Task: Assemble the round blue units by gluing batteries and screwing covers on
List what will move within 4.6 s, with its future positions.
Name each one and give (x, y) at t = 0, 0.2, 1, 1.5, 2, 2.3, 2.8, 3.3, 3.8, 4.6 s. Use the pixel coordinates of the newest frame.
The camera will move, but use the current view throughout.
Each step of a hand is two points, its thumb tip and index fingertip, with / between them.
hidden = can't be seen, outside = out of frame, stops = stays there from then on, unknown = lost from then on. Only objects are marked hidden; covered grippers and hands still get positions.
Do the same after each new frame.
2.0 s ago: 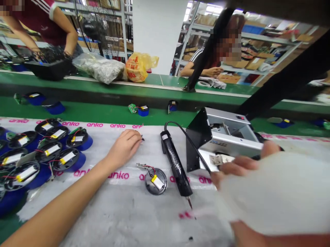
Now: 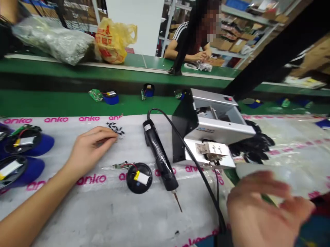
round blue unit with battery: (139, 178) (139, 178) (139, 178) (139, 178) (139, 178) (139, 178) (139, 178) (138, 173) (137, 172) (134, 171)
round wired circuit board: (121, 165) (121, 165) (131, 159) (132, 169) (127, 173) (128, 174) (132, 165) (147, 171) (148, 185) (142, 176)
small black plastic button: hidden hidden (113, 166) (120, 153) (117, 159) (120, 160) hidden hidden hidden hidden
left hand: (116, 138)/(119, 138) (116, 140)/(120, 141) (115, 147)/(118, 142) (121, 153)/(123, 150) (120, 158)/(123, 156) (120, 160)/(123, 158) (124, 156)/(124, 150) (139, 190)/(146, 151) (136, 170)/(145, 159) (139, 171)/(142, 164)
right hand: (302, 197)/(273, 174) (169, 219)/(163, 186) (126, 155)/(118, 148) (129, 157)/(122, 151) (121, 163)/(122, 165) (122, 165)/(123, 167) (127, 171)/(121, 155) (143, 177)/(139, 161) (146, 189)/(145, 172) (140, 179)/(133, 164)

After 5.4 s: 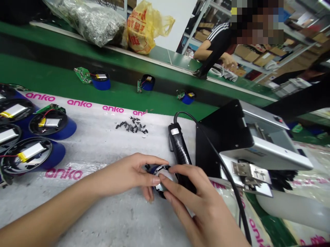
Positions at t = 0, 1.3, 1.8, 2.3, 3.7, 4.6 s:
round blue unit with battery: (162, 180) hidden hidden hidden (161, 184) (154, 179)
round black cover: hidden hidden hidden outside (187, 196) (164, 181)
right hand: (170, 190)/(160, 176) (318, 197)/(313, 185) (262, 173)/(263, 169) outside (177, 211)/(190, 176) (163, 193)/(162, 166)

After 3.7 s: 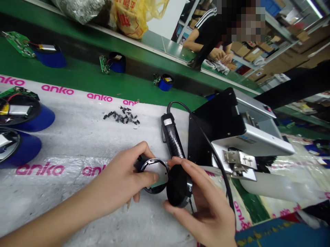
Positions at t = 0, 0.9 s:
round blue unit with battery: (153, 175) (147, 170)
round black cover: (179, 185) (156, 172)
left hand: (160, 173)/(153, 165) (151, 181)/(159, 163)
right hand: (169, 200)/(183, 165) (154, 184)/(154, 157)

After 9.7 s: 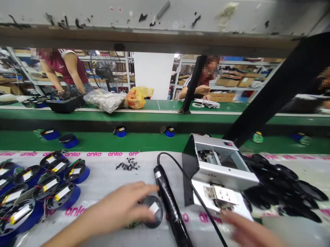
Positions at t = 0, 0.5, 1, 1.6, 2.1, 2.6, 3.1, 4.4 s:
white glue squeeze bottle: (294, 232) (274, 229) (248, 225) (175, 203) (191, 202) outside (279, 231) (279, 231)
round wired circuit board: (133, 224) (133, 219) (133, 219) (133, 219) (133, 219) (133, 219) (133, 219) (145, 200)
left hand: (149, 206)/(156, 186) (139, 166)/(139, 171) (135, 186)/(134, 193) (134, 187)/(137, 191) (134, 187)/(137, 190) unknown

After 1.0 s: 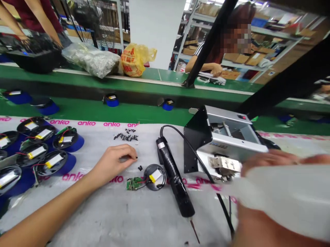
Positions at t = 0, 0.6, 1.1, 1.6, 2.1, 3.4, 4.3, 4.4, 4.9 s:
white glue squeeze bottle: (286, 196) (201, 174) (219, 173) outside (271, 191) stops
round blue unit with battery: (155, 177) (155, 177) (155, 177) (155, 177) (155, 177) (155, 177) (155, 177) (151, 171) (153, 174)
round wired circuit board: (135, 183) (135, 183) (135, 183) (135, 183) (135, 183) (148, 168) (158, 167) (158, 168) (164, 177)
right hand: (299, 176)/(288, 150) (199, 178)/(216, 157) (226, 179)/(237, 155) outside/(318, 178) unknown

